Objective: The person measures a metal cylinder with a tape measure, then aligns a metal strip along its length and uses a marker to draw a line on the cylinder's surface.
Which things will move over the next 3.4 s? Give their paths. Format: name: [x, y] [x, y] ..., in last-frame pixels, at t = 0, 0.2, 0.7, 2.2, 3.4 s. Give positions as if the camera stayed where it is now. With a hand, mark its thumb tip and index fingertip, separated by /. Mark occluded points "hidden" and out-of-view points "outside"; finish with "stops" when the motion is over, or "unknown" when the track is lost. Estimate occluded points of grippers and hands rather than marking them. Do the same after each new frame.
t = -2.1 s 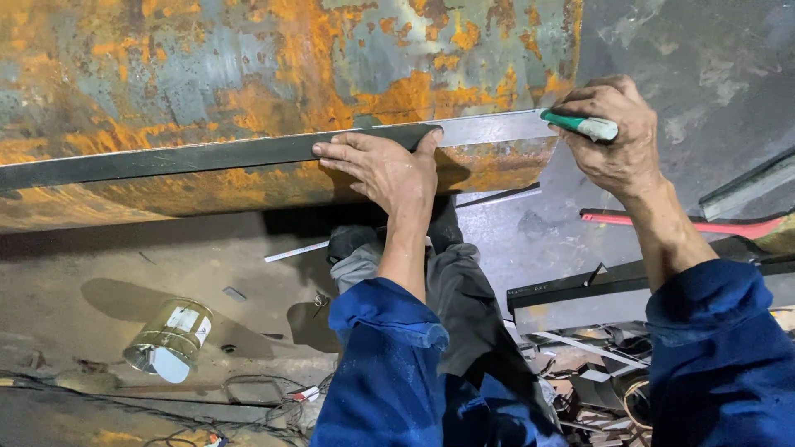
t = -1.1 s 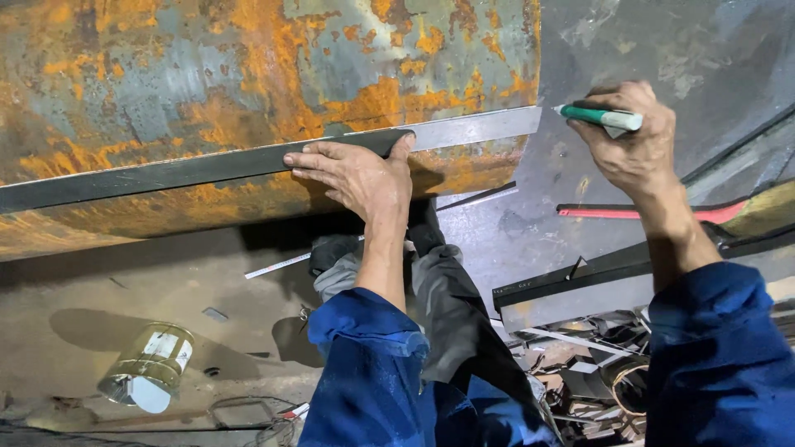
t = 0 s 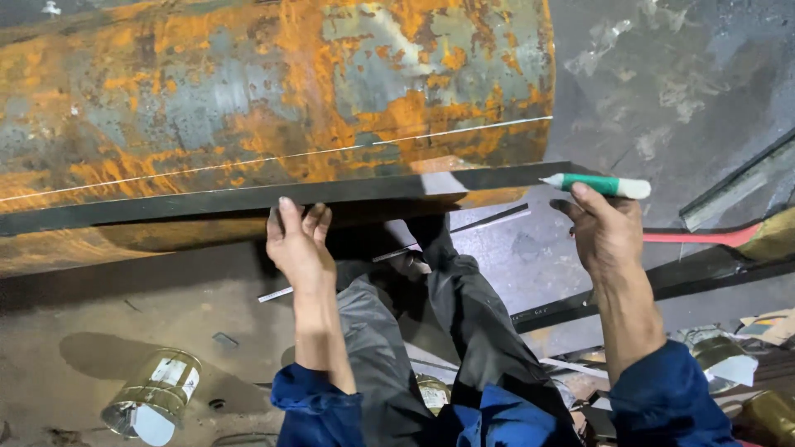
long dark metal strip: [280, 196] [267, 209] [259, 219] [287, 169] [267, 174]
green and white marker pen: [596, 185] [602, 195] [582, 198] [579, 143] [592, 136]
left hand: [284, 203]/[283, 198] [235, 214]/[244, 203] [220, 224]/[229, 219] [215, 184]/[231, 196] [218, 184]/[231, 196]
right hand: [579, 185]/[581, 174] [584, 196]/[587, 187] [570, 194]/[563, 186] [552, 129]/[587, 115] [563, 130]/[596, 117]

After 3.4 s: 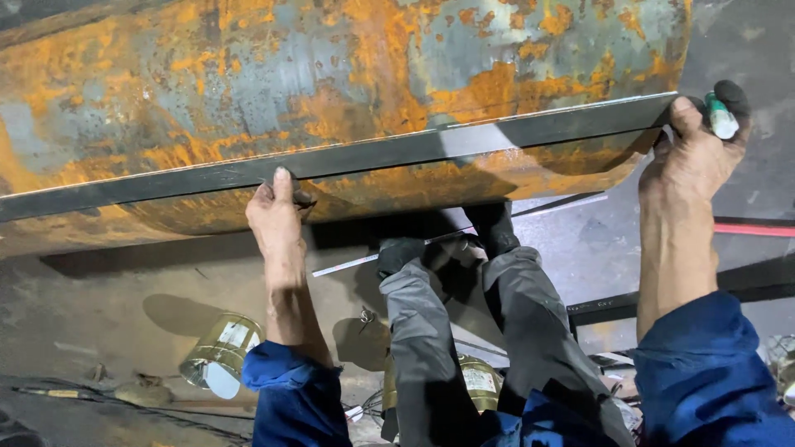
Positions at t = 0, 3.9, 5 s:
long dark metal strip: [329, 160] [312, 157] [354, 149]
right hand: [678, 108]/[727, 91] [682, 93]/[704, 80] [677, 102]/[725, 85]

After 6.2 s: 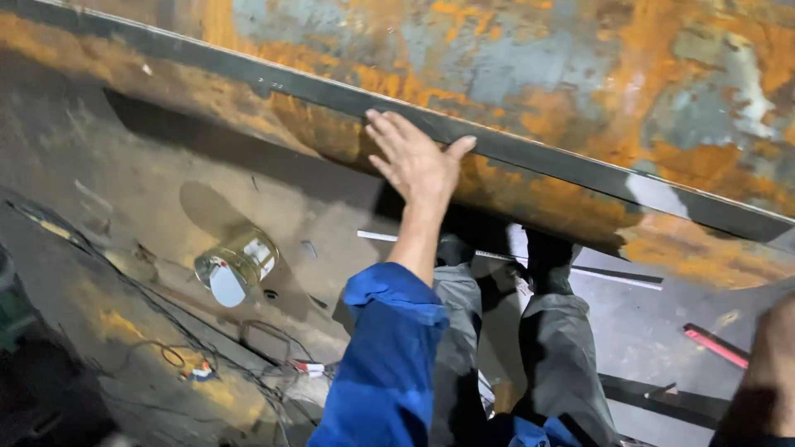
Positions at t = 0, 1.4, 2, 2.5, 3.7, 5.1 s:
long dark metal strip: [379, 109] [348, 93] [358, 96] [361, 100] stops
green and white marker pen: hidden [381, 91] [397, 92] [400, 93] [425, 102] [452, 104]
left hand: [471, 139]/[381, 112] [456, 138]/[400, 99] [452, 136]/[400, 102] [454, 134]/[391, 107] [429, 139]/[386, 107] [431, 137]/[383, 111]

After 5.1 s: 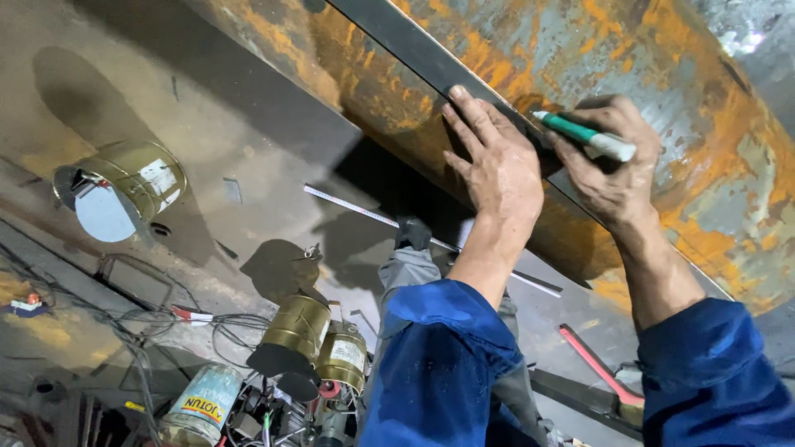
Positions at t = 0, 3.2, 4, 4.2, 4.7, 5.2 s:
long dark metal strip: [447, 75] hidden [613, 212] [607, 206] [559, 165] [473, 86]
green and white marker pen: [584, 134] [554, 304] [570, 298] [567, 298] [617, 236] [554, 123]
right hand: [553, 135]/[569, 121] [544, 302]/[549, 295] [560, 295]/[562, 288] [558, 295]/[560, 288] [590, 239]/[605, 225] [532, 128]/[544, 108]

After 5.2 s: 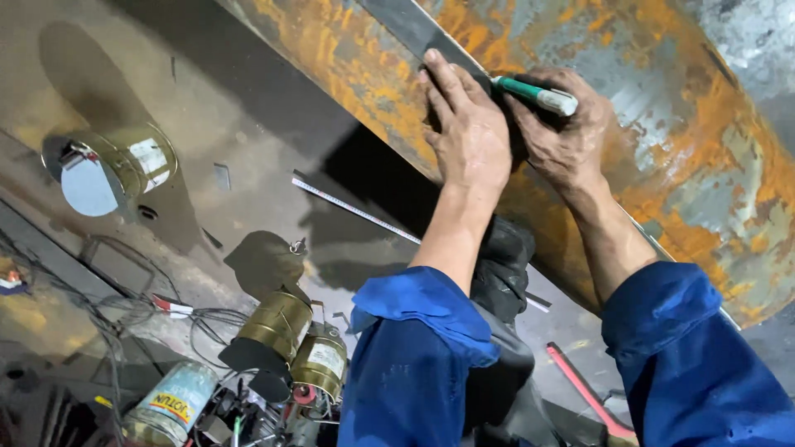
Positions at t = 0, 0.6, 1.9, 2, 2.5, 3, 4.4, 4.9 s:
long dark metal strip: [457, 60] [457, 59] [462, 63] [464, 64] [476, 76] [488, 86] [527, 133] [531, 135]
green and white marker pen: [534, 94] [535, 96] [549, 109] [551, 111] [563, 128] [574, 140] [615, 189] [627, 201]
left hand: [484, 110]/[451, 63] [488, 118]/[453, 63] [484, 122]/[452, 62] [488, 122]/[451, 61] [514, 131]/[451, 60] [523, 133]/[449, 57] stops
right hand: [512, 99]/[524, 78] [510, 98]/[522, 82] [520, 108]/[532, 94] [524, 111]/[535, 98] [536, 123]/[548, 111] [549, 133]/[561, 121] [592, 181]/[605, 172] [604, 192]/[619, 182]

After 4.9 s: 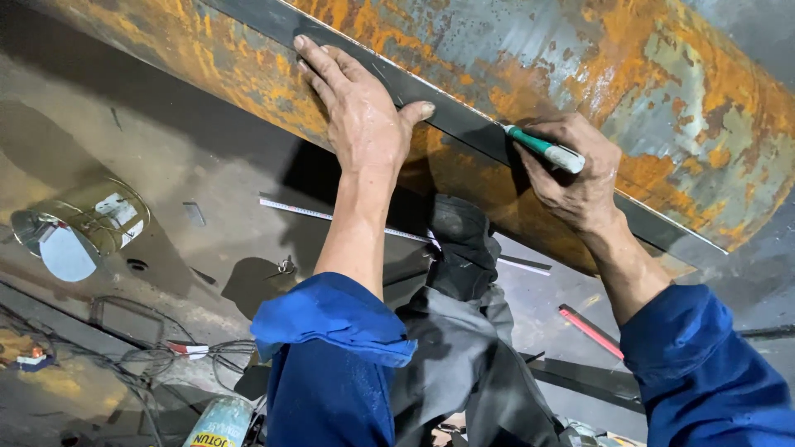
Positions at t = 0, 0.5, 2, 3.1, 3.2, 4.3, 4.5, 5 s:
long dark metal strip: [435, 102] [427, 101] [421, 99] [431, 109] [432, 110] [441, 115] [442, 117] [451, 121]
green and white marker pen: [544, 148] [557, 157] [592, 178] [621, 195] [624, 197] [636, 199] [656, 214] [677, 225]
right hand: [519, 144]/[529, 130] [533, 152]/[544, 136] [566, 171]/[580, 160] [595, 187]/[609, 177] [596, 189]/[611, 178] [609, 194]/[624, 182] [626, 205]/[641, 194] [648, 215]/[664, 206]

